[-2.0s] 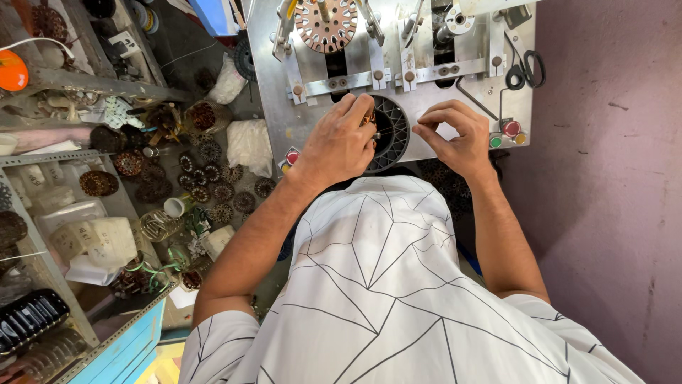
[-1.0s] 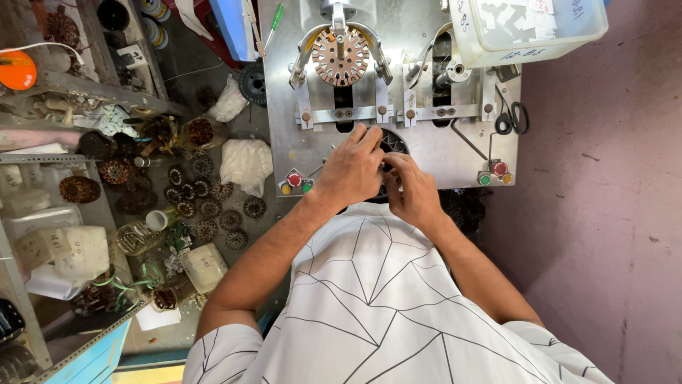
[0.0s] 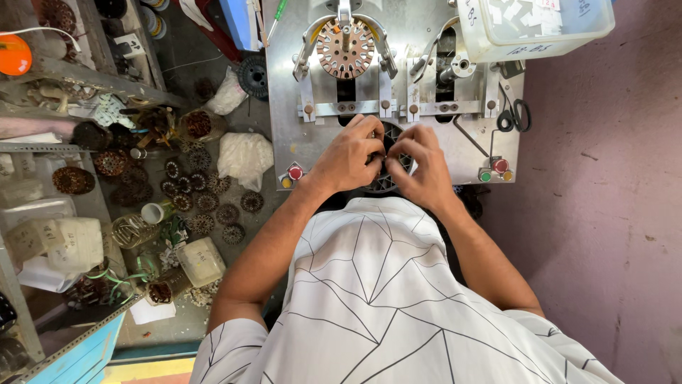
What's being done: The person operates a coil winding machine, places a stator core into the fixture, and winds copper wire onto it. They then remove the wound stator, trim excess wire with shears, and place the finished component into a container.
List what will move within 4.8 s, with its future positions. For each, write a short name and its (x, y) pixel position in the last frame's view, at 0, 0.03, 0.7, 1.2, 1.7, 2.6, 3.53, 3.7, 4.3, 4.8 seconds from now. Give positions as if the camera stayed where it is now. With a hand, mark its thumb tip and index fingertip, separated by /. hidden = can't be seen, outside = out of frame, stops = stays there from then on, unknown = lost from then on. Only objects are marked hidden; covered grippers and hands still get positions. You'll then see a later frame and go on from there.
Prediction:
left hand: (380, 158)/(381, 156) (380, 158)/(381, 156) (379, 159)/(381, 156) (380, 158)/(383, 155) (379, 159)/(381, 156) (380, 160)/(382, 156) (376, 148)/(378, 146) (379, 140)/(385, 131) (379, 135)/(375, 131) (350, 141)/(347, 141)
right hand: (393, 161)/(395, 156) (394, 158)/(396, 153) (393, 161)/(394, 157) (391, 164)/(393, 159) (394, 156)/(396, 153) (394, 160)/(397, 156) (405, 155)/(408, 151) (404, 162)/(406, 155) (387, 144)/(399, 132) (381, 148)/(388, 145)

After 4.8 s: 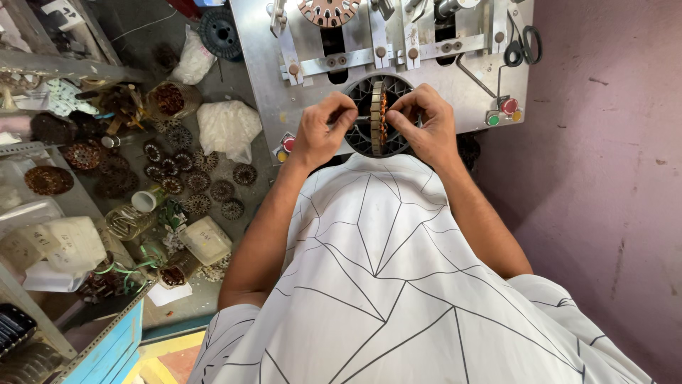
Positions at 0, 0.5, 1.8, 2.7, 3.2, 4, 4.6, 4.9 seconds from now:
copper-wound stator with shaft: (378, 117) (382, 112) (403, 111) (399, 134) (416, 137) (398, 128) (392, 126) (393, 123)
left hand: (356, 112)/(354, 113) (366, 131)/(367, 121) (381, 105)/(380, 107) (406, 111)/(400, 105) (424, 116)/(421, 113) (406, 135)/(399, 130) stops
right hand: (391, 115)/(398, 112) (374, 153)/(394, 111) (431, 104)/(438, 102) (439, 123)/(458, 125) (472, 113)/(465, 105) (458, 113)/(464, 105) (459, 109)/(468, 102) (459, 103)/(470, 98)

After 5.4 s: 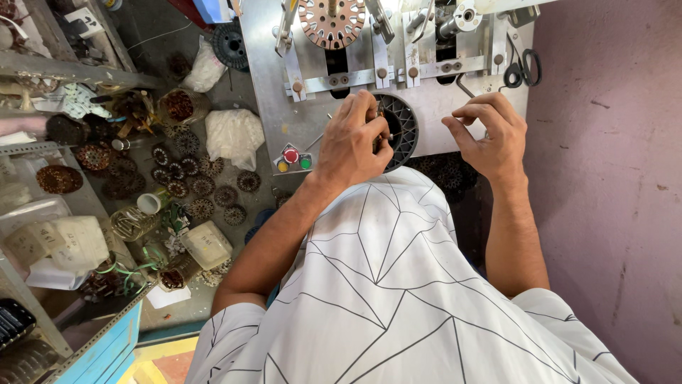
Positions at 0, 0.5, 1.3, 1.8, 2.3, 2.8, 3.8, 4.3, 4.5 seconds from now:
left hand: (384, 140)/(378, 138) (386, 138)/(382, 135) (386, 146)/(386, 140) (386, 148)/(384, 143) stops
right hand: (444, 115)/(456, 112) (439, 128)/(443, 118) (404, 145)/(404, 137) (405, 148)/(406, 144) (407, 145)/(408, 139) (403, 153)/(403, 149) (404, 162)/(406, 153) (409, 141)/(412, 139) (405, 153)/(406, 149)

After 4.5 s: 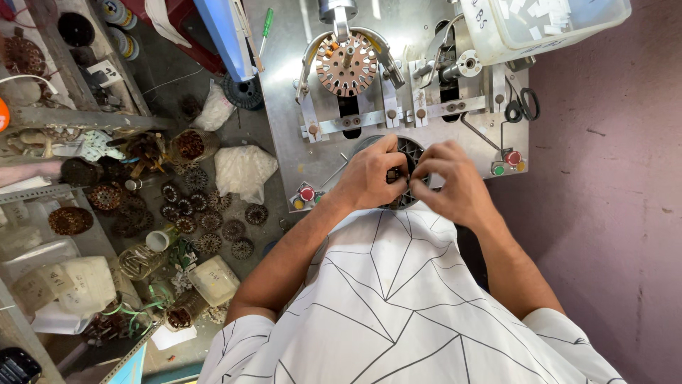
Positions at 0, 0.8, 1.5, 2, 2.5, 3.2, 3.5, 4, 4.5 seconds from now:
black-handled scissors: (519, 98) (519, 98) (519, 98) (519, 98) (519, 98) (518, 93) (535, 114) (548, 168) (549, 194)
left hand: (401, 182)/(400, 175) (416, 152)/(416, 148) (371, 151)/(373, 150) (360, 156)/(360, 157) (369, 174)/(367, 168) (325, 170)/(323, 170) (397, 191)/(380, 138) (421, 203)/(414, 150) (413, 174)/(411, 166)
right hand: (416, 182)/(416, 179) (421, 187)/(422, 182) (399, 171)/(409, 169) (396, 171)/(402, 166) (477, 128)/(480, 126) (518, 112)/(528, 98) (534, 140)/(546, 130) (527, 191)/(531, 184) (526, 233)/(514, 213)

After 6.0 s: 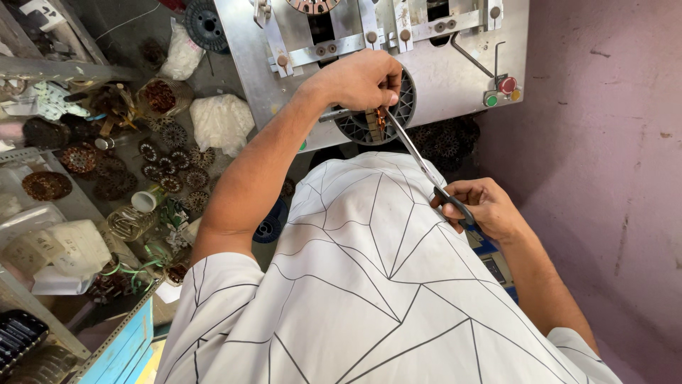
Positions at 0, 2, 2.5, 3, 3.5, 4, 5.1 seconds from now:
copper-wound stator with shaft: (376, 117) (367, 91) (367, 91) (367, 91) (367, 91) (362, 99) (345, 86)
black-handled scissors: (432, 179) (488, 98) (478, 117) (537, 32) outside (487, 11) (487, 11)
right hand: (442, 209)/(436, 203) (472, 122)/(470, 126) (463, 130)/(461, 139) (523, 64)/(540, 57) (496, 22)/(507, 9) (380, 122)/(389, 81) (338, 134)/(346, 79)

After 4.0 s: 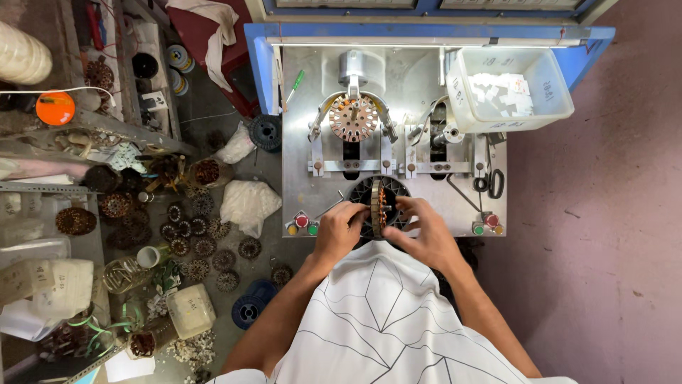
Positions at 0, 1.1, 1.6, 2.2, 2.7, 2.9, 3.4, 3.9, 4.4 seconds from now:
copper-wound stator with shaft: (378, 208) (368, 196) (366, 192) (361, 196) (361, 199) (358, 204) (358, 204) (372, 203) (379, 201)
black ribbed plastic spool: (379, 206) (379, 206) (379, 206) (379, 206) (379, 206) (379, 206) (357, 210) (362, 207) (368, 207)
left hand: (364, 213)/(365, 207) (349, 203)/(347, 199) (353, 200)/(350, 184) (361, 197)/(365, 168) (357, 201)/(364, 168) (349, 209)/(358, 173) (337, 213)/(340, 182) (345, 190)/(344, 179) (353, 191)/(353, 180)
right hand: (389, 229)/(401, 200) (355, 229)/(370, 192) (361, 226)/(372, 190) (371, 195)/(373, 182) (375, 198)/(377, 185) (381, 195)/(391, 170) (396, 194)/(398, 178) (364, 238)/(383, 196) (372, 236)/(390, 196)

